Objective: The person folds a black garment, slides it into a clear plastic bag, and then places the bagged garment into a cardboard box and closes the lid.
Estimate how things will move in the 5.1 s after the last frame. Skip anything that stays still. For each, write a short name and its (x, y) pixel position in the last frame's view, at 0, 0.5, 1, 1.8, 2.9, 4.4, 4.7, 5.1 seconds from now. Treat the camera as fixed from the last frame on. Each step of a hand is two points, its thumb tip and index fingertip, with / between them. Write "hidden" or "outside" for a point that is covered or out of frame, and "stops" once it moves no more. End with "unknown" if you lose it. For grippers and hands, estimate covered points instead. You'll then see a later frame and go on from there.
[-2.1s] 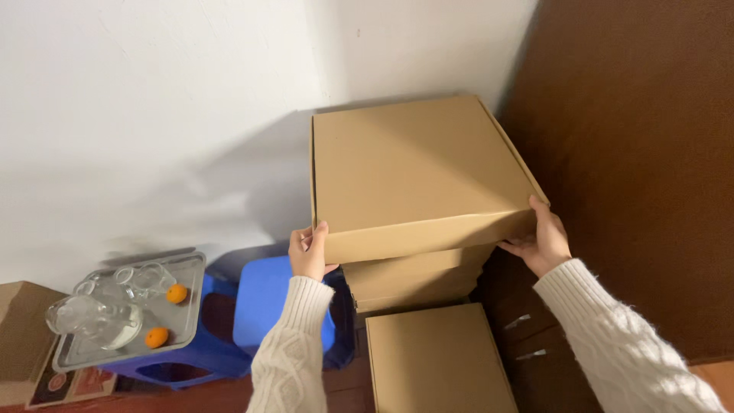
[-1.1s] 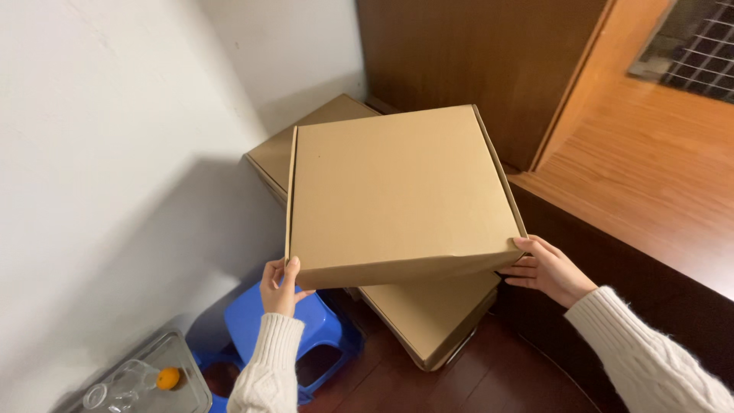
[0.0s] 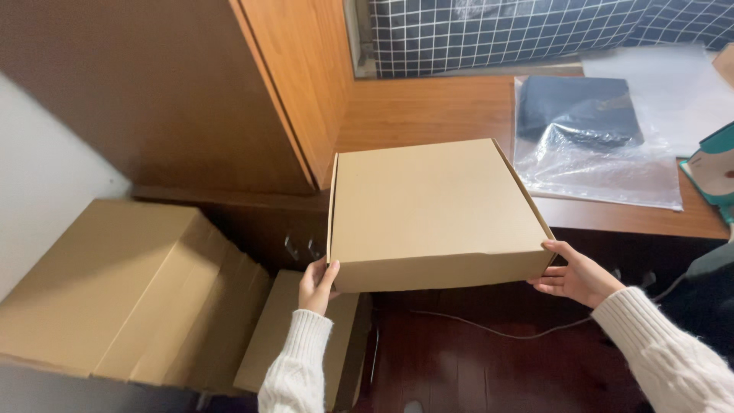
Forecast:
brown cardboard mailer box: (432, 213) (432, 174) (427, 149) (428, 139) (429, 128) (415, 87) stops
left hand: (336, 263)/(331, 258) (341, 200)/(342, 200) (354, 160)/(347, 162) (354, 157)/(337, 163) (325, 116)/(337, 133) (360, 44)/(345, 32) (395, 56)/(390, 32) (521, 124)/(521, 117)
right hand: (544, 245)/(538, 248) (521, 192)/(515, 200) (504, 150)/(513, 176) (503, 138)/(510, 140) (531, 77)/(518, 111) (489, 24)/(491, 23) (524, 62)/(521, 58) (623, 132)/(622, 129)

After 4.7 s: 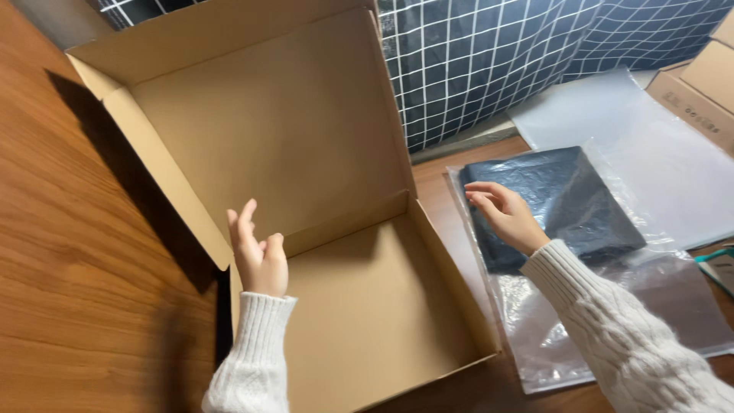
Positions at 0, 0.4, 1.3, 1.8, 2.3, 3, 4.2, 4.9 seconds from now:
black garment in clear plastic bag: (562, 224) (562, 224) (557, 223) (576, 202) (618, 233) (621, 341) (589, 334) (592, 357)
left hand: (276, 238)/(252, 202) (496, 271)/(486, 249) (486, 260)/(479, 262) (473, 206)/(473, 211) (512, 256)/(514, 264) outside (495, 350)/(493, 352) (503, 366)/(502, 374)
right hand: (475, 195)/(466, 184) (619, 238)/(610, 227) (652, 239)/(644, 246) (706, 189)/(691, 197) outside outside (694, 317)/(691, 315) (675, 336)/(668, 332)

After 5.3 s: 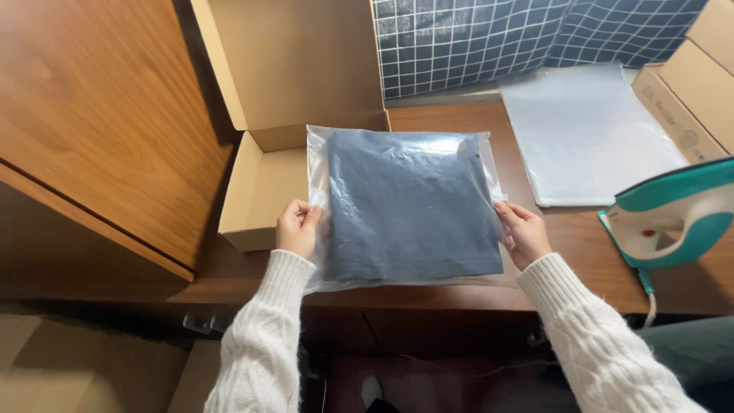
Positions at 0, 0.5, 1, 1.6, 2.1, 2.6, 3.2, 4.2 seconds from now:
brown cardboard mailer box: (296, 138) (296, 138) (296, 138) (296, 138) (296, 138) (311, 123) (315, 127) (277, 142)
black garment in clear plastic bag: (407, 206) (330, 161) (325, 180) (328, 198) stops
left hand: (315, 208)/(313, 211) (259, 184)/(258, 188) (267, 194)/(266, 198) (270, 212)/(269, 212) (236, 146)/(230, 136) (238, 110)/(226, 105) (240, 137)/(239, 136) (172, 136)/(147, 107)
right hand: (495, 202)/(496, 202) (381, 130)/(385, 130) (374, 154)/(377, 157) (383, 192)/(385, 190) (372, 126)/(382, 116) (372, 85)/(375, 73) (388, 92)/(384, 91) (390, 118)/(403, 66)

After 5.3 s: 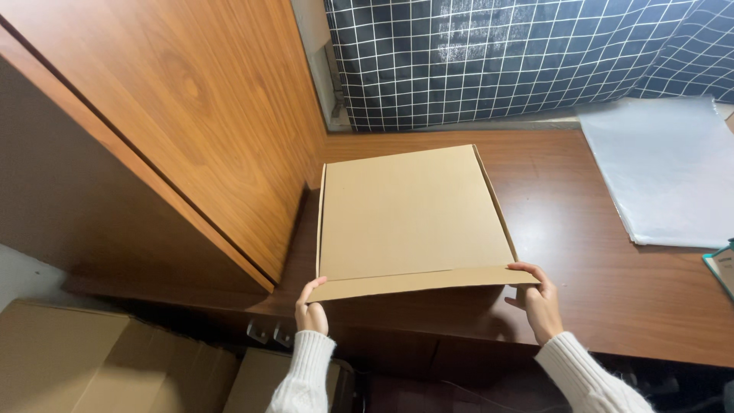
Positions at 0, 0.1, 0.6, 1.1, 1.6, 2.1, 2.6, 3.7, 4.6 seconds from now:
brown cardboard mailer box: (411, 226) (411, 225) (412, 221) (414, 211) (412, 204) (413, 202) (415, 206) (410, 218) (421, 238)
left hand: (317, 314)/(328, 280) (318, 313)/(328, 282) (316, 283)/(325, 265) (309, 260)/(298, 226) (306, 255)/(299, 229) (310, 262)/(298, 230) (321, 261)/(301, 229) (329, 235)/(324, 250) (360, 303)/(343, 311)
right hand: (527, 298)/(508, 270) (527, 298)/(506, 271) (533, 269)/(513, 240) (556, 236)/(545, 197) (544, 233)/(542, 190) (543, 235)/(543, 190) (526, 232)/(547, 192) (483, 215)/(492, 236) (513, 217)/(512, 230)

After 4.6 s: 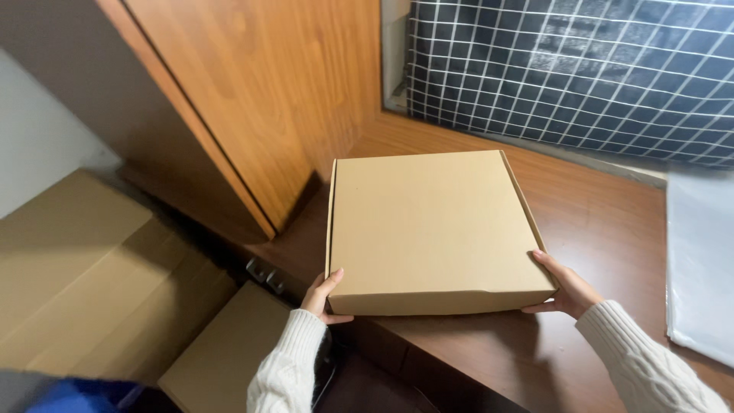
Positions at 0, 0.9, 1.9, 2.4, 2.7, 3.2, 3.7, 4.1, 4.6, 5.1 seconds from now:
brown cardboard mailer box: (432, 233) outside (202, 348) (234, 353) (241, 357) (249, 355) (230, 345) (219, 353) stops
left hand: (343, 266)/(331, 269) outside outside outside outside outside outside outside (28, 409)/(34, 395) outside/(6, 396)
right hand: (529, 246)/(528, 261) (356, 395)/(354, 386) (274, 295)/(279, 298) (283, 310)/(291, 313) (291, 315)/(297, 318) (297, 316)/(312, 322) (297, 325)/(300, 324) (263, 305)/(264, 305) (232, 240)/(224, 241) (254, 188)/(272, 200)

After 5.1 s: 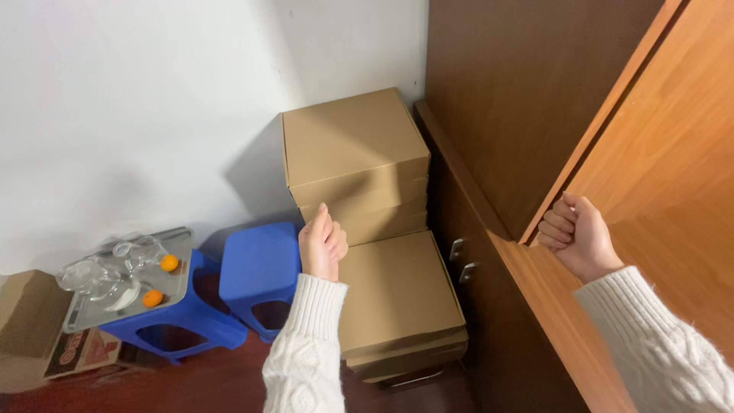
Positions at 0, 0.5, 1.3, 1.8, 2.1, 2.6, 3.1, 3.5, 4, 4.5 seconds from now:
left hand: (323, 205)/(319, 241) (312, 158)/(314, 193) (371, 182)/(354, 213) (505, 275)/(467, 301) (568, 371)/(518, 388) outside/(576, 399) (645, 370)/(631, 360) outside/(684, 399) (708, 399)/outside (699, 370)/(704, 330)
right hand: (561, 197)/(581, 222) (571, 191)/(578, 222) (620, 393)/outside outside outside outside outside outside outside outside

